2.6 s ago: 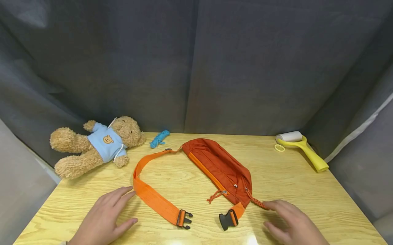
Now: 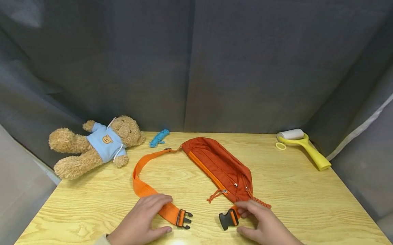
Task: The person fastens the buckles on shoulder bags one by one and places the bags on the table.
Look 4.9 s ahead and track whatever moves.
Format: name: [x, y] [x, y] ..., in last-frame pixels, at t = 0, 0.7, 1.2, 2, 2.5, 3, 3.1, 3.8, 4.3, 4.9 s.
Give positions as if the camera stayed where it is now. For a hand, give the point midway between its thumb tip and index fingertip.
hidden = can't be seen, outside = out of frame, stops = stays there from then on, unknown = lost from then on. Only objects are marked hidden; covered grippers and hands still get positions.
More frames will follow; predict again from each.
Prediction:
left hand: [180, 210] [188, 213] [192, 214] [192, 216] [193, 213] [194, 213] [194, 212] [195, 210] [196, 210] [200, 211]
right hand: [238, 214] [233, 215] [232, 217] [229, 214] [228, 213] [224, 213] [224, 212] [219, 212] stops

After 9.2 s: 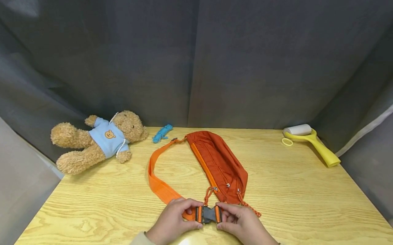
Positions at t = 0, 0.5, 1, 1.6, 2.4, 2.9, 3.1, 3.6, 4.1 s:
left hand: [209, 213] [210, 213] [210, 213] [210, 213] [210, 213] [209, 215] [208, 215] [203, 212] [197, 208]
right hand: [220, 212] [219, 212] [219, 212] [219, 212] [218, 213] [219, 214] [220, 216] [229, 211] [237, 208]

